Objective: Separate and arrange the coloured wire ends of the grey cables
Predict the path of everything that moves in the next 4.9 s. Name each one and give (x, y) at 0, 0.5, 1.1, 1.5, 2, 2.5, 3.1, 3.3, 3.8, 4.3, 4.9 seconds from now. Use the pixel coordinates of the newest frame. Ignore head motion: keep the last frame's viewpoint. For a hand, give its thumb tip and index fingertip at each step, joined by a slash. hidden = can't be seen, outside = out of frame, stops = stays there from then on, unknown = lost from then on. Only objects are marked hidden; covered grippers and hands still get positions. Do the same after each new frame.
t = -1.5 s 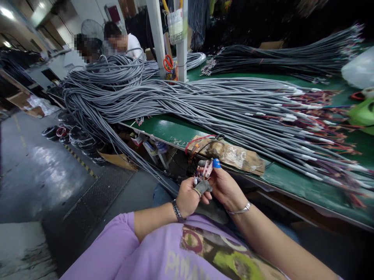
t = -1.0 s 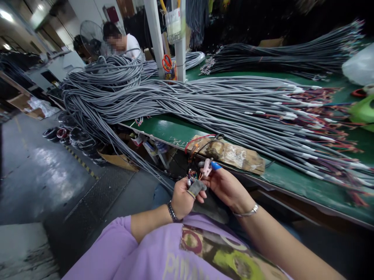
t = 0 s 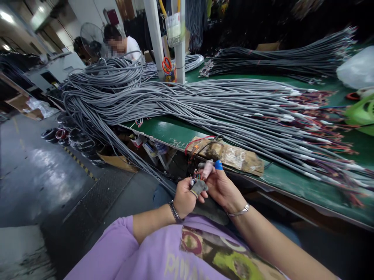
grey cable with coloured wire ends: (196, 178) (185, 179) (197, 194) (197, 192) (193, 189) (196, 189) (194, 189) (195, 190) (190, 185) (195, 192) (195, 192)
left hand: (205, 181)/(204, 188) (194, 180)/(201, 180) (200, 202)/(201, 207) (208, 202)/(201, 198) (197, 187)/(193, 192) (201, 192)/(196, 198) (203, 194)/(196, 196) (206, 199)/(197, 198) (193, 187)/(189, 191) (205, 198)/(199, 201) (206, 199)/(198, 204)
right hand: (216, 160)/(203, 168) (211, 172)/(208, 176) (200, 193)/(202, 192) (200, 193)/(203, 194) (200, 188)/(203, 192) (201, 187)/(204, 194) (197, 189)/(199, 191) (197, 190)/(199, 193) (206, 183)/(208, 188) (197, 189)/(197, 188) (198, 190)/(199, 192)

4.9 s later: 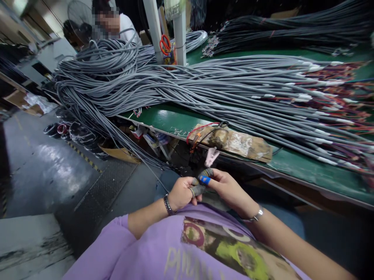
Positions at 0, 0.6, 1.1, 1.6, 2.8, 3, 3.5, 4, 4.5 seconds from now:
grey cable with coloured wire ends: (198, 181) (198, 180) (194, 175) (194, 177) (208, 181) (208, 181) (208, 176) stops
left hand: (209, 187)/(201, 192) (203, 181)/(197, 187) (194, 173)/(192, 178) (196, 174)/(192, 179) (212, 176)/(204, 181) (211, 177)/(203, 182) (212, 172)/(205, 177) stops
right hand: (200, 179)/(202, 181) (203, 181)/(205, 181) (200, 182)/(203, 185) (212, 173)/(211, 179) (219, 149)/(207, 160) (213, 153)/(207, 160) (217, 146)/(207, 154) (220, 151)/(210, 161) (219, 147)/(207, 155)

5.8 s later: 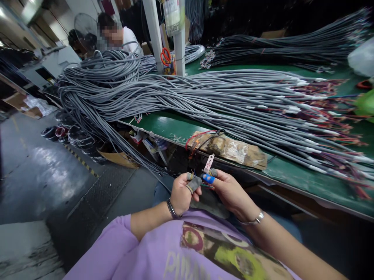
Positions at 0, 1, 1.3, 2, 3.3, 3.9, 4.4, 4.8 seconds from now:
left hand: (202, 178)/(198, 186) (206, 177)/(204, 183) (205, 175)/(202, 180) (207, 177)/(201, 183) (204, 176)/(200, 183) (205, 176)/(201, 184) (202, 181)/(198, 188) (212, 191)/(206, 194)
right hand: (203, 177)/(204, 179) (213, 161)/(208, 171) (218, 161)/(213, 167) (219, 157)/(206, 162) (215, 155)/(205, 162) (215, 155)/(205, 162) (216, 165)/(205, 177) (202, 184)/(205, 187)

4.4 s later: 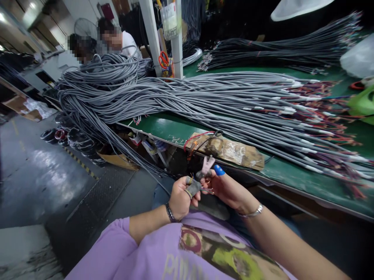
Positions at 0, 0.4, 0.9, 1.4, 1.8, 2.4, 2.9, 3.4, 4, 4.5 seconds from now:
grey cable with coloured wire ends: (199, 184) (198, 188) (198, 185) (204, 181) (204, 181) (198, 184) (193, 178) (201, 178) (198, 180) (198, 185)
left hand: (201, 182)/(196, 189) (211, 192)/(204, 196) (207, 188)/(203, 195) (208, 178)/(204, 185) (209, 178)/(205, 186) (206, 186)/(202, 193) (195, 178)/(196, 183) (206, 177)/(203, 181) (204, 180)/(201, 185) (206, 189)/(201, 192)
right hand: (214, 166)/(203, 178) (200, 185)/(204, 188) (203, 180)/(207, 184) (214, 158)/(205, 170) (214, 156)/(202, 164) (203, 182)/(208, 187) (212, 170)/(209, 176) (215, 159)/(201, 166) (217, 161)/(207, 169) (200, 180)/(207, 186)

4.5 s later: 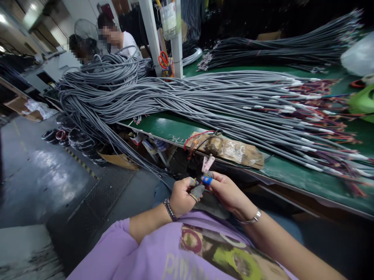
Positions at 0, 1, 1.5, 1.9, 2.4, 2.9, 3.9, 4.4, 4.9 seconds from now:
grey cable with coloured wire ends: (198, 184) (196, 180) (196, 181) (194, 178) (199, 176) (200, 176) (194, 175) (198, 176) (194, 179)
left hand: (206, 187)/(200, 191) (199, 179)/(196, 187) (203, 182)/(199, 189) (197, 178)/(195, 184) (204, 174)/(201, 181) (206, 175)/(201, 181) (198, 177)/(196, 180) (201, 180)/(199, 184) (200, 185)/(197, 189)
right hand: (200, 179)/(207, 184) (202, 179)/(201, 180) (201, 179)/(201, 180) (202, 180)/(203, 183) (214, 157)/(205, 164) (215, 155)/(201, 164) (212, 156)/(202, 163) (212, 155)/(202, 161) (201, 181)/(202, 181)

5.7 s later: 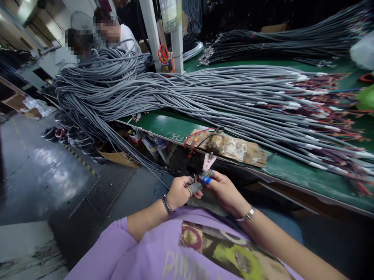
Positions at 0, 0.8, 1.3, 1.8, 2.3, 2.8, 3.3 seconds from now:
grey cable with coloured wire ends: (195, 180) (194, 182) (192, 178) (194, 175) (200, 173) (200, 174) (198, 176)
left hand: (206, 186)/(200, 190) (207, 188)/(202, 194) (200, 180)/(197, 188) (201, 178)/(197, 186) (209, 174)/(205, 182) (211, 176)/(205, 183) (205, 178)/(202, 186)
right hand: (201, 176)/(203, 179) (196, 179)/(199, 183) (198, 175)/(201, 181) (213, 155)/(204, 166) (218, 154)/(203, 166) (217, 153)/(204, 163) (212, 157)/(206, 164)

